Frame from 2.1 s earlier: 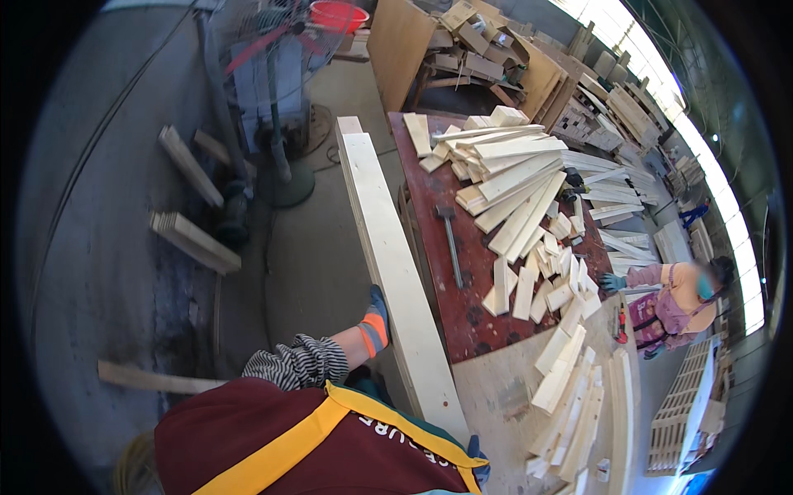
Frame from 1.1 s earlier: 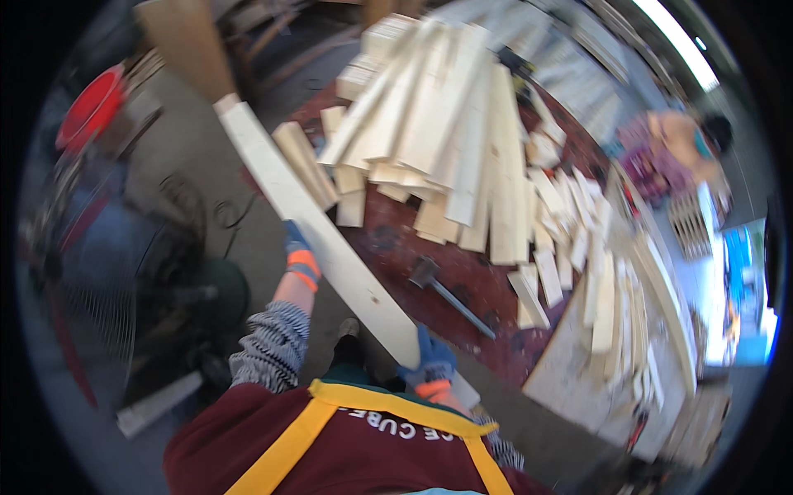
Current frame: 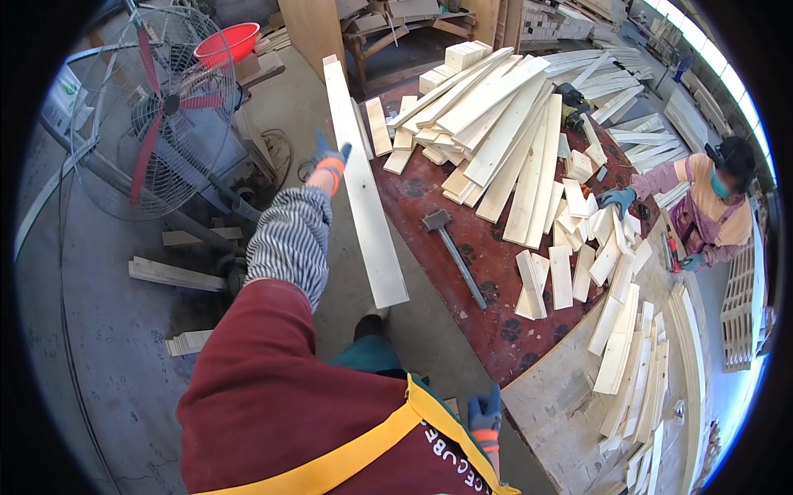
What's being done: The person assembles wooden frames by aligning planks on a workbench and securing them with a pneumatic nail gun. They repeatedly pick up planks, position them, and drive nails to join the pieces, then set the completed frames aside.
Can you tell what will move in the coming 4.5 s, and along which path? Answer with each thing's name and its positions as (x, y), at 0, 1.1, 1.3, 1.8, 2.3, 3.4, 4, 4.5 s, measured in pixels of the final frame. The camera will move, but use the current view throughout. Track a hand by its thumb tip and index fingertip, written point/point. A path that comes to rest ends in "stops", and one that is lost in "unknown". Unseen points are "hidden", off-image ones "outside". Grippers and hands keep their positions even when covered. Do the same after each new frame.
short plank with dark knots: hidden (609, 387) (609, 387) (588, 430) outside outside (592, 494) outside
short plain plank: hidden (615, 389) (615, 389) (589, 433) outside outside outside outside
black-topped wooden block: (618, 494) (618, 494) (618, 494) (618, 494) (618, 494) (642, 461) stops
left hand: (352, 148)/(318, 135) (347, 214)/(321, 207) (387, 266)/(368, 246) (550, 435)/(574, 412) (540, 490)/(563, 486) outside/(585, 489) outside/(595, 491) outside
right hand: (471, 397)/(494, 379) (575, 433)/(595, 437) (599, 418)/(614, 415) (576, 476)/(581, 471) outside (620, 475)/(639, 461) outside outside

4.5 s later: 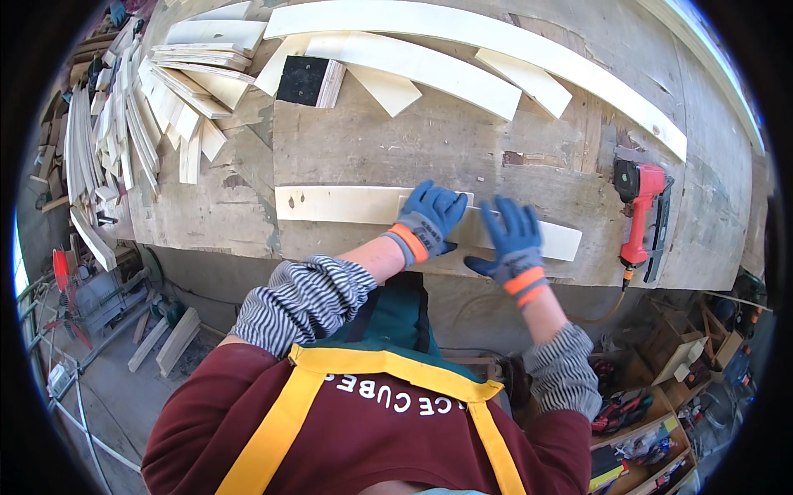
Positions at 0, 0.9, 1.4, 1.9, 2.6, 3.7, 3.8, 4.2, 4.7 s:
short plank with dark knots: (369, 204) (338, 212) (337, 211) (337, 211) (335, 209) (334, 208) (334, 208) (334, 208) (316, 212)
short plain plank: (493, 228) (511, 222) (525, 212) (515, 218) (510, 218) (518, 225) stops
medium pale plank: (419, 66) (419, 66) (419, 66) (419, 66) (419, 66) (450, 72) (445, 86) (185, 221) (203, 218)
left hand: (451, 246)/(463, 198) (340, 233)/(344, 187) (340, 232)/(344, 187) (339, 232)/(343, 187) (340, 231)/(343, 186) (289, 261)/(266, 234) (283, 263)/(260, 239) (187, 241)/(174, 237) (195, 234)/(178, 205)
right hand: (472, 257)/(483, 203) (508, 243)/(496, 201) (518, 221)/(519, 184) (487, 238)/(484, 192) (481, 239)/(477, 193) (526, 150)/(534, 131) (527, 176)/(533, 156) (253, 232)/(245, 210) (280, 233)/(271, 189)

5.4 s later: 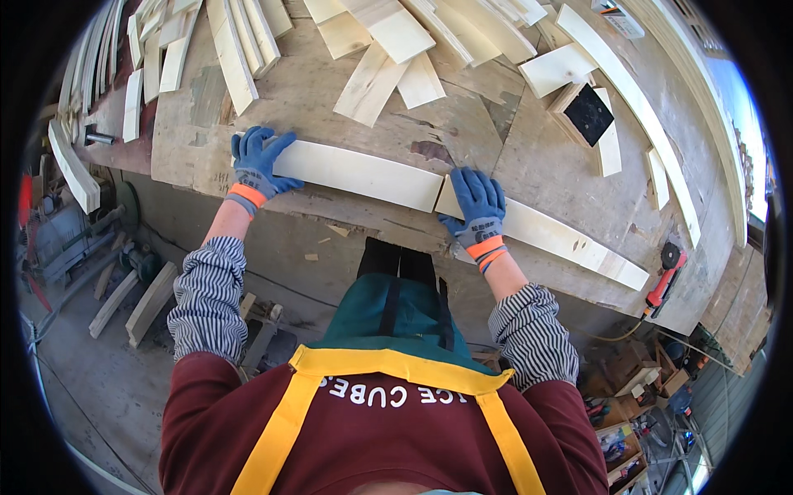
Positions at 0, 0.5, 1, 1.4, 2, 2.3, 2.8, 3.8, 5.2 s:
medium pale plank: (343, 171) (344, 168) (349, 165) (346, 154) stops
black tape measure with green blade: hidden hidden hidden hidden hidden hidden hidden (363, 231) (351, 336)
left hand: (295, 184)/(292, 136) (297, 184)/(294, 136) (314, 183)/(301, 134) (227, 109)/(203, 86) (211, 74)/(206, 62) (205, 82)/(203, 72) (212, 79)/(207, 66) (373, 265)/(348, 152) (336, 300)/(349, 285)

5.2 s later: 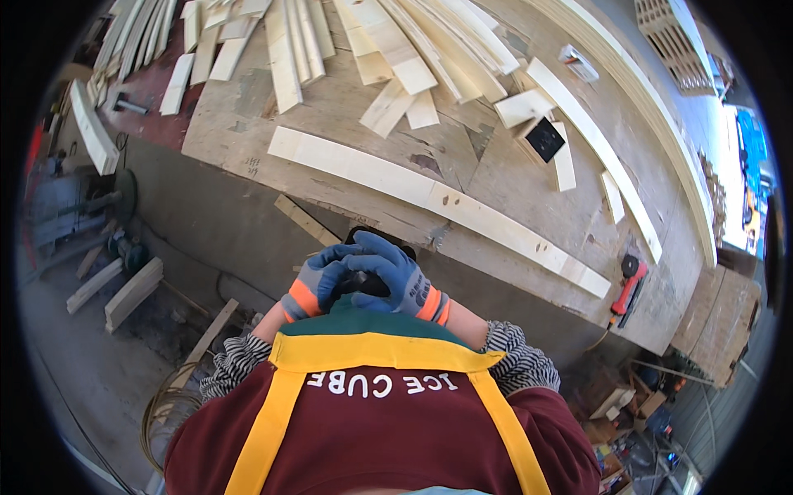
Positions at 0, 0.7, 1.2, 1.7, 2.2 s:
black tape measure with green blade: (362, 280) (484, 308) (495, 254) (494, 232) (606, 307)
left hand: (348, 259)/(358, 252) (263, 150)/(268, 155) (429, 242)/(431, 218) (412, 224)/(412, 202) (382, 223)/(389, 198)
right hand: (358, 291)/(352, 251) (471, 300)/(468, 303) (475, 236)/(474, 244) (473, 227)/(473, 234) (589, 293)/(588, 296)

